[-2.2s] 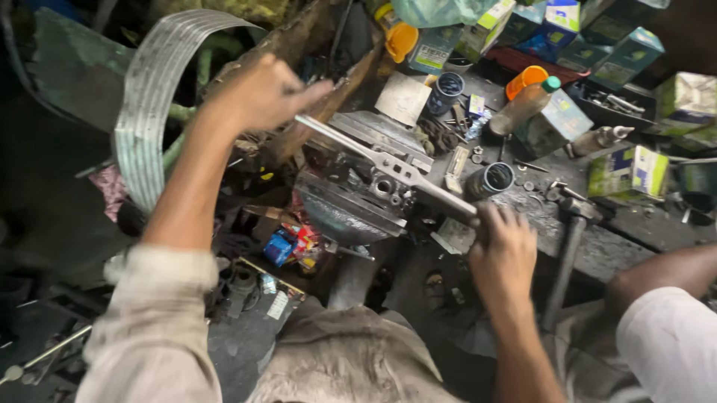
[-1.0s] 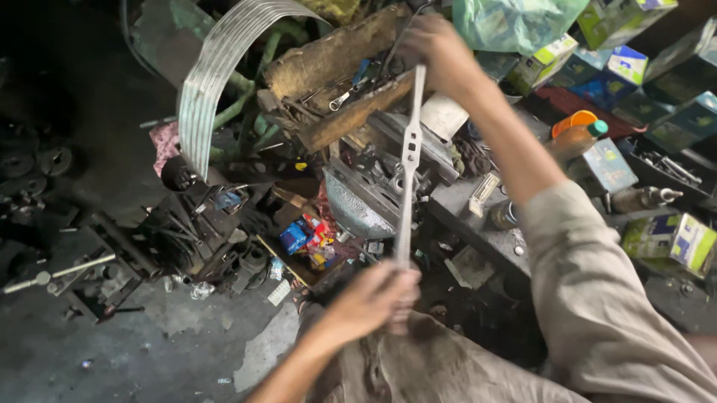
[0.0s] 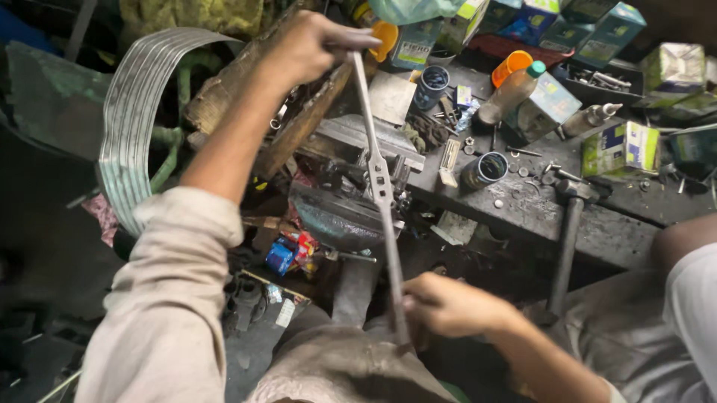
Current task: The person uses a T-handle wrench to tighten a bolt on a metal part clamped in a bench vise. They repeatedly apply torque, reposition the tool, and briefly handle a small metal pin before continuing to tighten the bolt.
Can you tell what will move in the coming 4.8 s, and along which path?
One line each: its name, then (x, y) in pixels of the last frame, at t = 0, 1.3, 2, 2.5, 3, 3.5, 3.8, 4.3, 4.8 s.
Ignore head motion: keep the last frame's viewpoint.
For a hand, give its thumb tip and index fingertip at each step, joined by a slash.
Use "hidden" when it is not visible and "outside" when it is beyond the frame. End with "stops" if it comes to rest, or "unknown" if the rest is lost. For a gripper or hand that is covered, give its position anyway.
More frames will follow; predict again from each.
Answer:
long steel T-handle tap wrench: (380, 180) (365, 170) (377, 160) (359, 170) (367, 178) (371, 160) (377, 160) (381, 162) (384, 158)
left hand: (348, 60)/(375, 43) (216, 48)/(236, 49) (431, 32)/(390, 51) (259, 176)/(236, 207) (337, 299)/(326, 301) (334, 44)/(351, 40) (429, 57)/(446, 30) (407, 299)/(393, 248) (305, 204)/(280, 205)
right hand: (406, 307)/(404, 318) (475, 192)/(490, 227) (372, 298)/(374, 304) (468, 152)/(455, 135) (409, 70)/(390, 69) (406, 294)/(409, 297) (333, 291)/(339, 302) (400, 57)/(399, 47) (449, 69)/(465, 86)

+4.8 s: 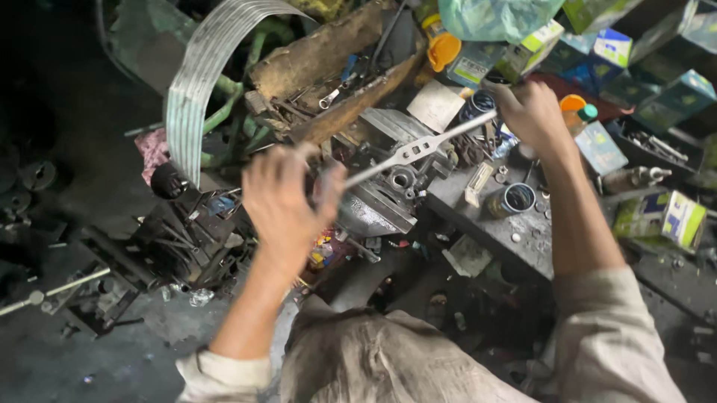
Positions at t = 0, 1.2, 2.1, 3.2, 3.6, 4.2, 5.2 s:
long steel T-handle tap wrench: (416, 150) (405, 143) (416, 154) (407, 175) (418, 174) (403, 145) (399, 174)
left hand: (336, 160)/(314, 156) (441, 251)/(432, 232) (298, 111)/(302, 117) (512, 30)/(499, 58) (378, 82)/(331, 99) (449, 269)/(447, 261) (497, 41)/(490, 56)
right hand: (499, 90)/(510, 110) (390, 11)/(375, 19) (521, 127)/(510, 137) (357, 291)/(368, 270) (490, 275)/(491, 246) (394, 54)/(358, 38) (354, 300)/(355, 323)

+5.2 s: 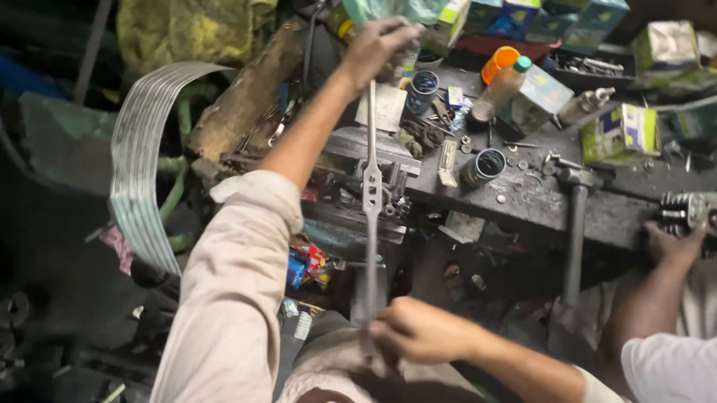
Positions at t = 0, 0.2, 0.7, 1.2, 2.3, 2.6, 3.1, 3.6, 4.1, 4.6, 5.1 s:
long steel T-handle tap wrench: (372, 190) (367, 187) (370, 190) (366, 186) (361, 173) (366, 186) (372, 186) (365, 169) (374, 168) (376, 163) (372, 159)
left hand: (415, 30)/(414, 46) (482, 64)/(476, 78) (353, 233)/(330, 200) (284, 243)/(282, 261) (274, 105)/(257, 148) (327, 283)/(325, 280) (400, 308)/(399, 298) (278, 83)/(268, 47) (364, 62)/(374, 25) (377, 207)/(362, 162) (344, 238)/(331, 240)
right hand: (376, 330)/(385, 351) (295, 315)/(300, 323) (449, 159)/(442, 183) (419, 83)/(429, 101) (464, 212)/(470, 208) (420, 105)/(402, 95) (359, 86)/(347, 77) (449, 267)/(455, 270) (369, 301)/(387, 316) (425, 171)/(420, 178) (394, 54)/(407, 60)

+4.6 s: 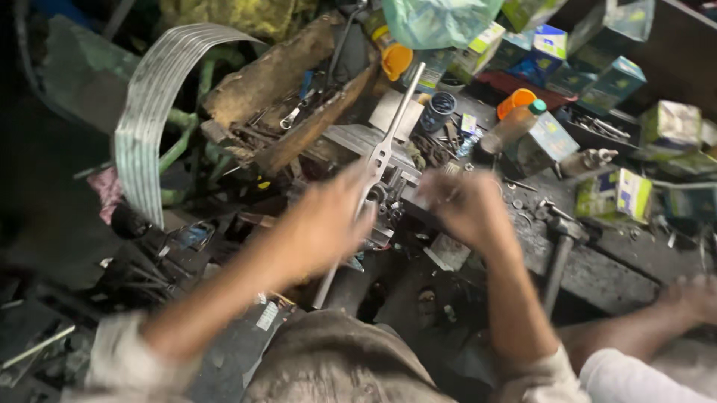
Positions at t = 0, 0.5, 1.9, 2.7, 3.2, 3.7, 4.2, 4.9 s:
long steel T-handle tap wrench: (379, 162) (375, 159) (368, 158) (369, 161) (363, 174) (388, 164) (365, 171) (383, 165)
left hand: (370, 204)/(366, 159) (331, 225)/(319, 224) (441, 265)/(409, 240) (341, 59)/(328, 62) (257, 168)/(233, 192) (429, 345)/(434, 332) (306, 293)/(306, 286) (311, 315)/(313, 303)
right hand: (423, 182)/(417, 187) (419, 68)/(430, 77) (308, 55)/(307, 7) (420, 247)/(417, 218) (479, 127)/(478, 115) (224, 270)/(219, 261) (534, 186)/(518, 200) (289, 312)/(297, 296)

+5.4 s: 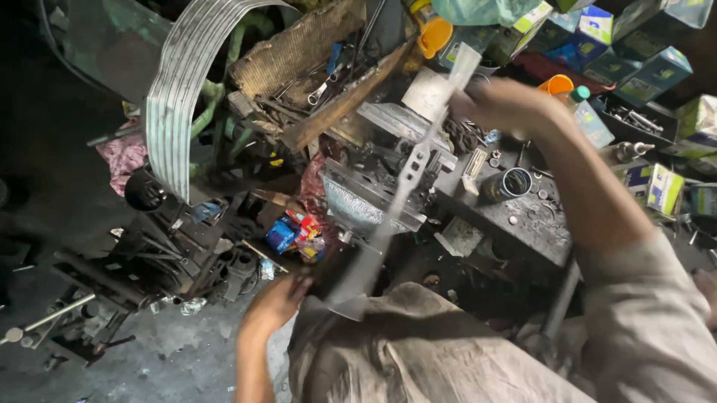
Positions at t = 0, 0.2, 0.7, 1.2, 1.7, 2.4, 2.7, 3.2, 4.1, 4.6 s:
long steel T-handle tap wrench: (414, 166) (422, 156) (416, 161) (423, 156) (424, 153) (417, 162) (407, 138) (396, 141) (423, 134) (440, 114)
left hand: (308, 283)/(307, 270) (351, 267)/(348, 253) (280, 300)/(279, 284) (352, 233)/(351, 212) (407, 164)/(412, 149) (400, 164)/(389, 156) (408, 161)/(398, 148) (393, 163)/(397, 157) (412, 159)/(410, 153) (413, 156)/(415, 146)
right hand: (448, 102)/(463, 111) (322, 162)/(310, 127) (448, 93)/(456, 103) (533, 326)/(506, 305) (616, 351)/(575, 321) (553, 290)/(525, 271) (504, 213)/(486, 199) (387, 155)/(386, 117) (405, 152)/(448, 142) (428, 128)/(429, 97)

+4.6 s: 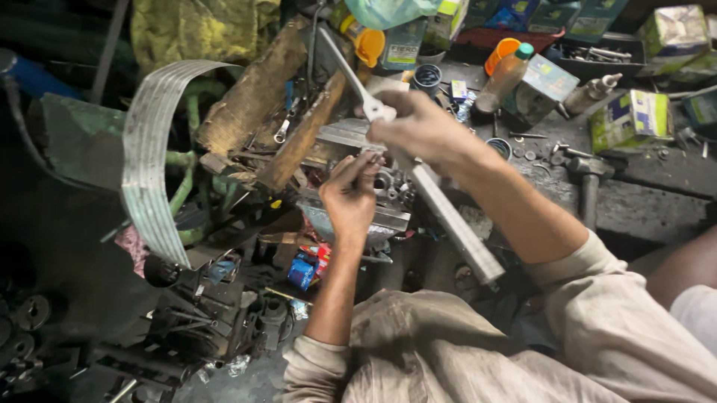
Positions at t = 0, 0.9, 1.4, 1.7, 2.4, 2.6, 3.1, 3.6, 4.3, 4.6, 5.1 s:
long steel T-handle tap wrench: (381, 116) (572, 212) (544, 204) (541, 175) (549, 165) (553, 169) (558, 175) (562, 181) (552, 179) (548, 170) (548, 170)
small metal pin (threading tap): (372, 157) (361, 173) (362, 162) (361, 165) (305, 238) (289, 253) (317, 227) (313, 227) (313, 226) (318, 213) (400, 286)
left hand: (375, 162)/(373, 151) (374, 179)/(370, 161) (359, 182)/(354, 172) (369, 173)/(345, 177) (314, 234)/(306, 232) (299, 248)/(302, 252) (325, 231)/(331, 233) (316, 229)/(323, 233) (308, 227)/(303, 229) (317, 217)/(308, 220) (400, 293)/(398, 283)
right hand: (372, 133)/(368, 103) (557, 225)/(557, 196) (532, 212)/(542, 196) (530, 181)/(544, 169) (546, 174)/(560, 160) (550, 175)/(564, 160) (556, 179)/(568, 172) (562, 197)/(575, 187) (561, 189)/(577, 183) (563, 184)/(575, 174) (406, 286)/(410, 277)

